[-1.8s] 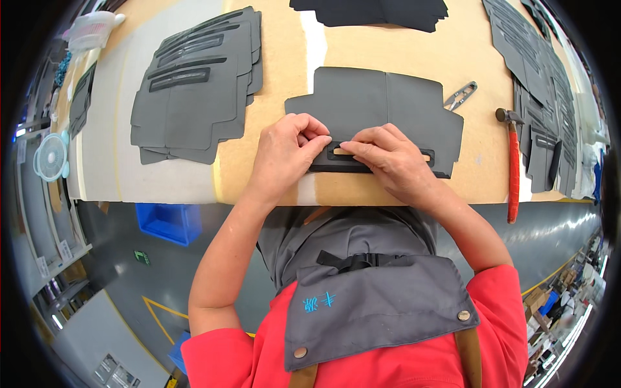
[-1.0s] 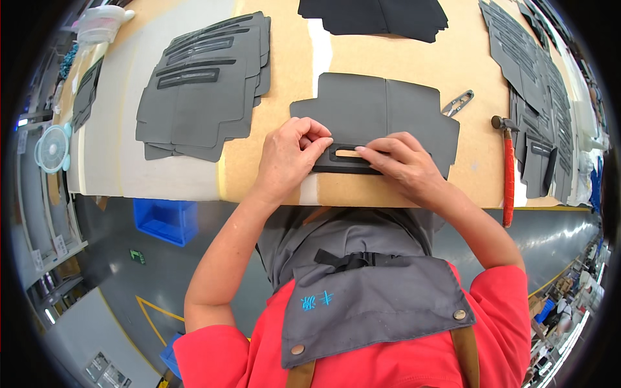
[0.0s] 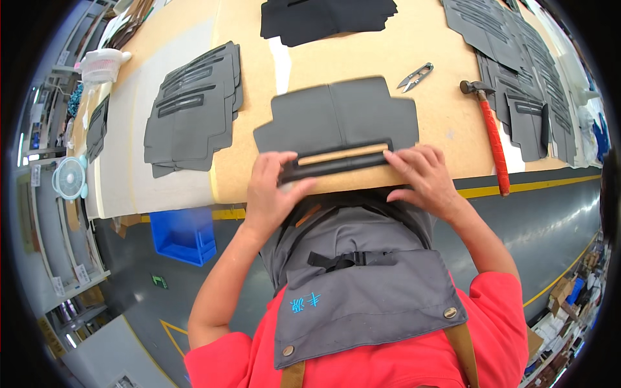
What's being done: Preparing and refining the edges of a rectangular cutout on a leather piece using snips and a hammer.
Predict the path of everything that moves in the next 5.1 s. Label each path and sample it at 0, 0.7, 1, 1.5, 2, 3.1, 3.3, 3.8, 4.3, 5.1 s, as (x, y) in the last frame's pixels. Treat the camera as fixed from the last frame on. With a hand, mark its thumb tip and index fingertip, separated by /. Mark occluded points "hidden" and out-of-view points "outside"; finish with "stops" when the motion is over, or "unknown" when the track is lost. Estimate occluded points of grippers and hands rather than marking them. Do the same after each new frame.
grey leather panel with slot and black reverse: (338, 126) (335, 80) (335, 79) (337, 62) (330, 55) (327, 118) (329, 119) (330, 116) stops
left hand: (310, 184)/(293, 160) (260, 75)/(264, 73) (265, 71)/(271, 71) (280, 54)/(278, 53) (275, 60)/(271, 51) (252, 154)/(263, 142) (288, 145)/(285, 139) (294, 146)/(289, 140) stops
right hand: (393, 193)/(389, 160) (384, 39)/(374, 26) (378, 41)/(370, 31) (379, 25)/(371, 18) (387, 14)/(377, 5) (380, 144)/(373, 130) (322, 147)/(313, 142) (333, 155)/(307, 146) (315, 150)/(307, 144) (310, 151)/(310, 144)

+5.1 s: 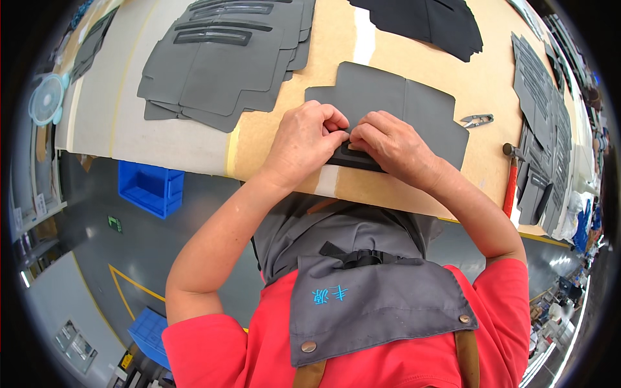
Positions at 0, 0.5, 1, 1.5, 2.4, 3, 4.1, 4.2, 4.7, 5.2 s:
grey leather panel with slot and black reverse: (392, 116) (392, 116) (392, 115) (393, 117) (394, 118) (391, 121) (388, 125) (387, 125) (385, 130) (384, 130)
right hand: (356, 146)/(361, 140) (357, 143)/(364, 140) (361, 142)/(362, 134) (359, 146)/(363, 140) (370, 134)/(369, 131) (358, 140)/(365, 135) (379, 161)/(356, 145) (380, 163)/(354, 146) (380, 170)/(354, 150) (379, 170)/(358, 150)

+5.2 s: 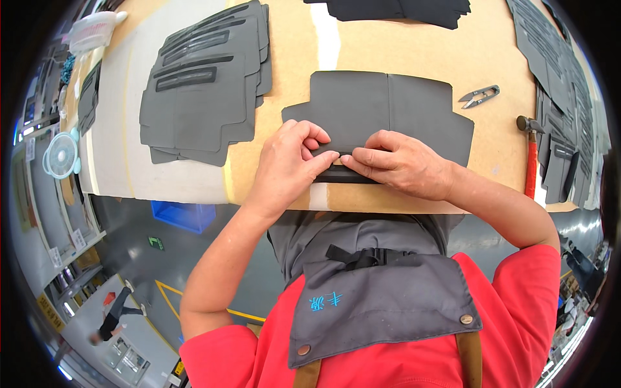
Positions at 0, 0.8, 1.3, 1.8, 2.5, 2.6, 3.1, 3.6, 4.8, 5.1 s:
grey leather panel with slot and black reverse: (379, 125) (380, 119) (375, 112) (371, 106) (347, 151) (365, 112) outside stops
grey leather panel with slot: (190, 106) (190, 106) (190, 106) (190, 106) (190, 106) (190, 106) (190, 106) (204, 110) (388, 161) (387, 163)
red-handled hammer: (532, 166) (532, 166) (521, 164) (395, 177) (530, 169) stops
left hand: (330, 154)/(321, 142) (321, 145)/(319, 138) (307, 163)/(301, 153) (323, 195)/(312, 170) (295, 123)/(296, 114) (290, 29)/(289, 24) (190, 38)/(187, 31) (154, 172)/(149, 163) (356, 156)/(353, 120) (356, 159)/(347, 114)
right hand: (377, 172)/(349, 156) (518, 154)/(529, 137) (506, 166)/(519, 148) (393, 178)/(357, 148) (443, 182)/(453, 125) (451, 124)/(452, 93) (304, 14)/(302, 1) (220, 89)/(221, 69) (368, 102)/(372, 97) (367, 105)/(366, 99)

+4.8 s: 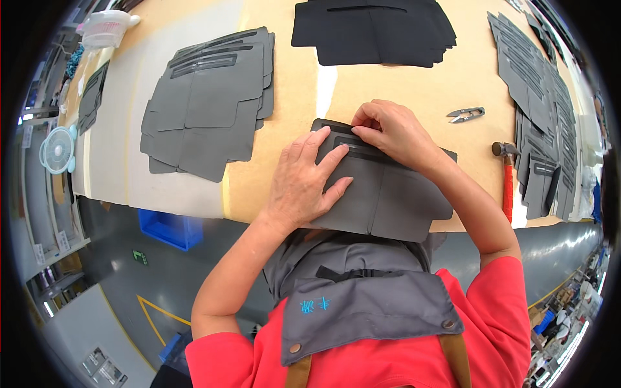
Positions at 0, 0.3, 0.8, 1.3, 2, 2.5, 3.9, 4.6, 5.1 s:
grey leather panel with slot: (374, 184) (372, 185) (374, 185) (372, 187) (369, 189) (369, 191) (364, 192) (363, 195) (361, 197)
left hand: (344, 179)/(342, 146) (344, 182)/(338, 140) (345, 185)/(337, 139) (345, 188)/(334, 143) (347, 161)/(333, 125) (348, 166)/(343, 133) (372, 180)/(376, 148) (376, 182)/(385, 156) (388, 187)/(395, 162)
right hand: (357, 130)/(360, 125) (356, 132)/(355, 127) (361, 145)/(347, 131) (354, 151)/(334, 128) (365, 146)/(349, 133) (376, 151)/(360, 141) (401, 171)/(389, 152) (414, 175)/(401, 155) (419, 180)/(409, 164)

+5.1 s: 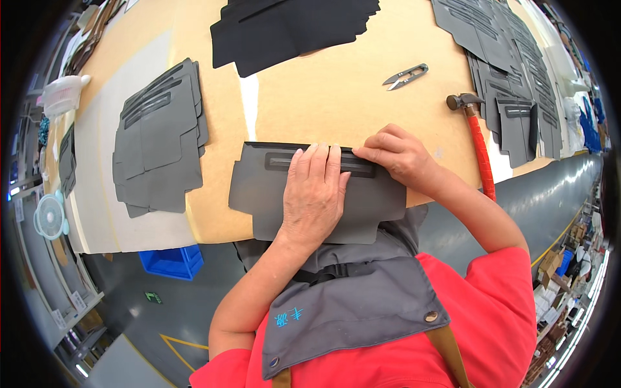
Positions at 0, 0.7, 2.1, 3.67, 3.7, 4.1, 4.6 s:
grey leather panel with slot: (318, 192) (319, 195) (327, 146) (319, 146) (319, 145) (322, 148) (325, 151)
metal thread snips: (406, 77) (406, 77) (380, 68) (322, 143) (324, 144) (322, 156) (343, 113)
left hand: (344, 176)/(343, 148) (362, 183)/(368, 155) (285, 138)/(285, 138) (278, 152)/(287, 145) (278, 152)/(287, 145) (284, 151)/(292, 146) (292, 151)/(298, 149)
right hand: (376, 160)/(360, 146) (392, 161)/(381, 150) (384, 80)/(380, 78) (327, 149)/(321, 131) (328, 151)/(323, 131) (338, 167)/(326, 143) (337, 124)/(337, 112)

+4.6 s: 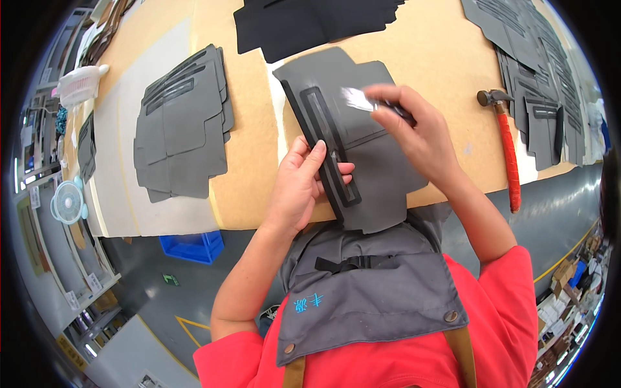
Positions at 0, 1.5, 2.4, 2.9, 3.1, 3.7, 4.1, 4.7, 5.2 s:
grey leather panel with slot: (354, 142) (356, 141) (359, 140) (361, 139) (352, 135) (341, 129) (350, 130) stops
metal thread snips: (374, 104) (379, 107) (352, 158) (351, 155) (353, 158) (342, 107) (365, 184) stops
right hand: (367, 115)/(367, 103) (365, 117)/(353, 118) (356, 156)/(350, 164) (356, 156)/(351, 159) (356, 160)/(350, 154) (349, 111)/(343, 112) (372, 181)/(367, 188) stops

